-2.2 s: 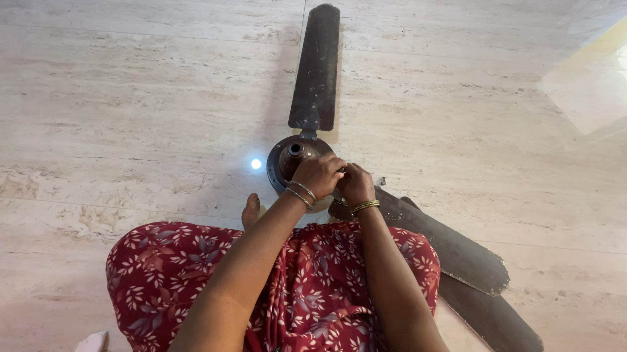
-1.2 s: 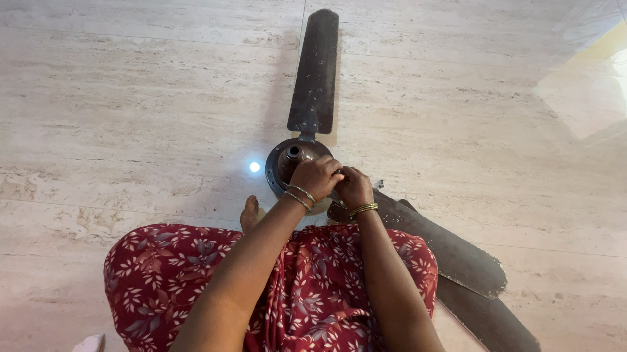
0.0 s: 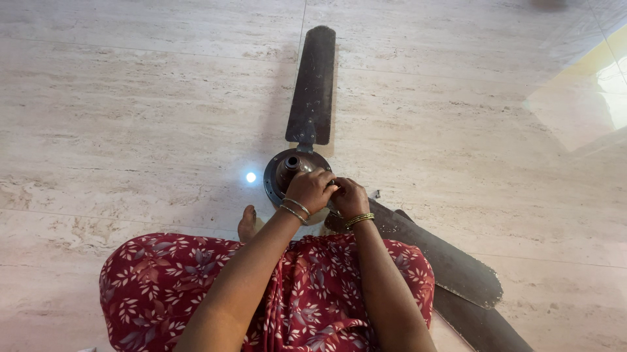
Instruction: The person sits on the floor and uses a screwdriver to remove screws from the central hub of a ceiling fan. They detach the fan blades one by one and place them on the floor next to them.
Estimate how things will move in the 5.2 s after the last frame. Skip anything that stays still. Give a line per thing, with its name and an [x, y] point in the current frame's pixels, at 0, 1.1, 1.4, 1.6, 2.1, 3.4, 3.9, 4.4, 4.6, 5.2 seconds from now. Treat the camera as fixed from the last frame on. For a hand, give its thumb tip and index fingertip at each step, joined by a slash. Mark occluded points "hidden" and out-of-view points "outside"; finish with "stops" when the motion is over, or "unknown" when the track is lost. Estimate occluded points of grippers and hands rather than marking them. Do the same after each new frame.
black-handled screwdriver: [331, 183] [329, 182] [329, 182] [329, 182] [327, 183] [306, 227] [306, 226] [306, 226] [306, 226] [307, 215]
left hand: [340, 186]/[334, 176] [338, 187]/[327, 181] [337, 187]/[327, 181] [337, 188]/[328, 176] [340, 189]/[325, 183] [309, 218]/[298, 217] [309, 218]/[298, 216] [309, 217]/[299, 216] [308, 218]/[299, 216] [308, 206]/[298, 204]
right hand: [332, 191]/[333, 181] [331, 191]/[332, 180] [331, 190]/[332, 180] [331, 192]/[333, 181] [331, 191]/[333, 179] [330, 192]/[330, 188] [326, 193]/[333, 190] [328, 193]/[333, 189] [330, 191]/[327, 187] [303, 219]/[304, 210]

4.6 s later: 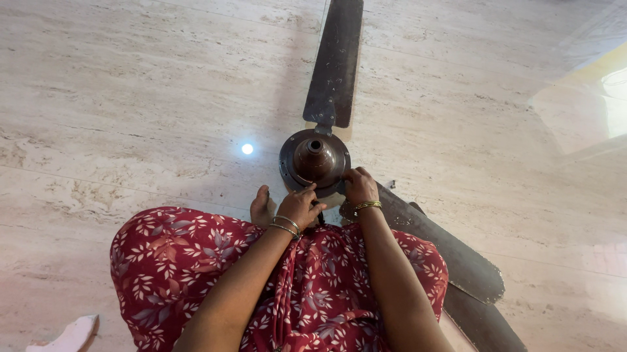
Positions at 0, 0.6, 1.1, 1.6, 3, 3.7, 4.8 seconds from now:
black-handled screwdriver: [320, 215] [325, 205] [372, 177] [371, 183] stops
left hand: [324, 207]/[312, 203] [328, 196]/[315, 192] [339, 219]/[329, 206] [323, 189]/[318, 177] [319, 163]/[320, 152] [345, 188]/[346, 180] [343, 232]/[350, 210]
right hand: [347, 180]/[344, 176] [321, 209]/[321, 199] [368, 179]/[372, 170] [368, 184]/[374, 176] [368, 179]/[378, 168] [371, 178]/[374, 163] [375, 181]/[377, 171]

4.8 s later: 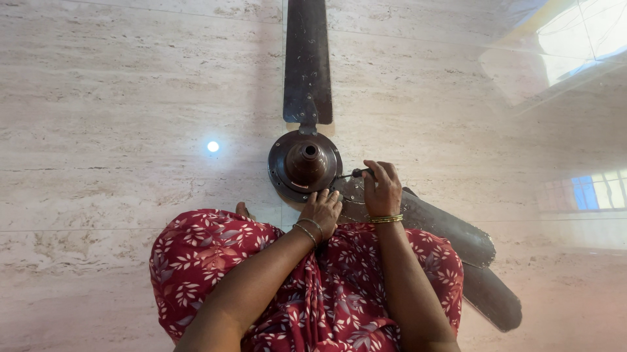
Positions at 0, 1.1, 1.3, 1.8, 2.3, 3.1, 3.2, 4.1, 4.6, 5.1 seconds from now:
left hand: [336, 224]/[340, 201] [356, 182]/[368, 172] [349, 177]/[358, 172] [348, 178]/[355, 174] [349, 177]/[353, 175] [347, 177]/[346, 176] [346, 176]/[344, 174] [352, 180]/[359, 176] [353, 178]/[360, 174] [353, 175]/[351, 171]
right hand: [365, 172]/[366, 161] [352, 173]/[362, 156] [352, 173]/[362, 159] [350, 176]/[360, 161] [350, 177]/[359, 163] [346, 185]/[359, 157] [344, 186]/[356, 159] [347, 175]/[347, 174] stops

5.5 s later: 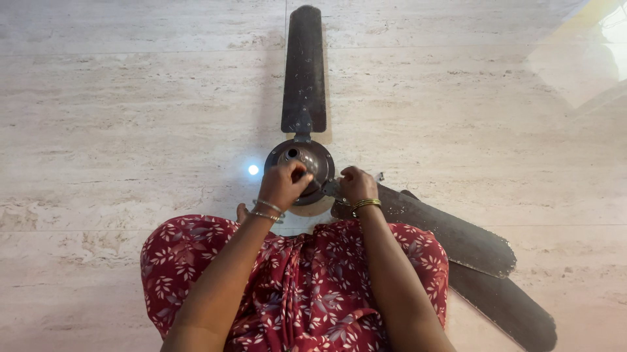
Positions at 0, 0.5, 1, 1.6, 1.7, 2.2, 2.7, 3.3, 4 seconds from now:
black-handled screwdriver: [308, 177] [307, 225] [305, 223] [302, 225] [303, 223] [303, 220] [301, 223] [304, 217] [286, 213]
dark brown fan blade: [436, 229] [436, 229] [436, 229] [436, 229] [436, 229] [430, 225] [458, 255] [474, 263] [487, 267]
small metal screw: hidden [335, 179] [331, 173] [375, 170] [378, 170] [379, 176] [380, 183] stops
left hand: [310, 176]/[305, 173] [304, 203]/[307, 199] [302, 201]/[304, 198] [303, 207]/[303, 200] [304, 208]/[303, 200] [304, 206]/[302, 199] [302, 208]/[300, 200] [304, 204]/[303, 195] [287, 200]/[285, 191]
right hand: [338, 179]/[343, 173] [335, 183]/[337, 180] [335, 181]/[331, 173] [375, 173]/[376, 171] [379, 174]/[380, 172] [368, 173]/[374, 173] [388, 203]/[388, 198] [481, 259]/[484, 255] [436, 201]/[434, 196]

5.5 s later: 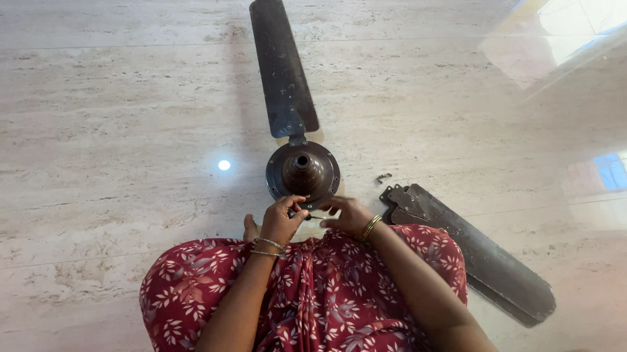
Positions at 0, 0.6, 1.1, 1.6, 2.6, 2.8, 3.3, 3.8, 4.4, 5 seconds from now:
black-handled screwdriver: [306, 216] [333, 189] [348, 176] [349, 181] [371, 173] [369, 172] [335, 158] [337, 160] [361, 170] [359, 174]
left hand: [306, 213]/[305, 199] [286, 196]/[274, 185] [283, 197]/[271, 186] [278, 198]/[261, 180] [271, 192]/[257, 179] [274, 188]/[269, 184] [271, 194]/[259, 181] [275, 198]/[262, 182] [275, 200]/[262, 183] [294, 209]/[269, 180]
right hand: [322, 225]/[321, 209] [325, 198]/[333, 199] [342, 173]/[340, 172] [343, 179]/[340, 180] [363, 170]/[364, 169] [360, 167]/[358, 171] [328, 158]/[331, 163] [330, 159]/[333, 166] [354, 168]/[357, 160] [347, 177]/[352, 171]

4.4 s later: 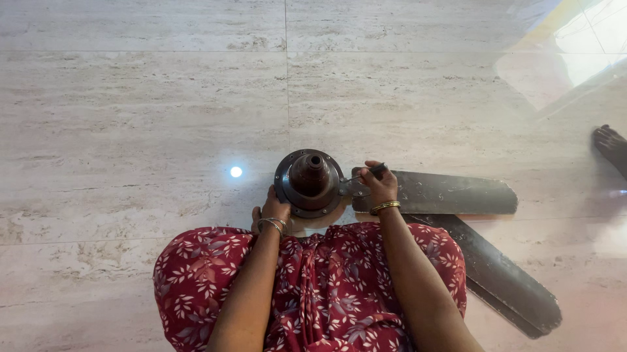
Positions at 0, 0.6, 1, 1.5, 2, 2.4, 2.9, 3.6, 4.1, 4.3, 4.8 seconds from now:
black-handled screwdriver: [370, 172] [368, 176] [366, 176] [364, 177] [362, 175] [356, 175] [362, 177] [355, 178] stops
left hand: [286, 199]/[275, 183] [304, 207]/[282, 179] [303, 207]/[281, 179] [303, 207]/[281, 179] [301, 208]/[282, 179] [301, 209]/[281, 180] [300, 207]/[281, 178] [300, 208]/[282, 179] [296, 195]/[288, 179] [308, 191]/[305, 178] [351, 186]/[356, 173]
right hand: [363, 170]/[366, 163] [356, 178]/[361, 173] [355, 174]/[363, 170] [352, 174]/[371, 176] [350, 174]/[365, 175] [345, 180]/[354, 174] [349, 175]/[367, 177] [345, 182]/[350, 178] stops

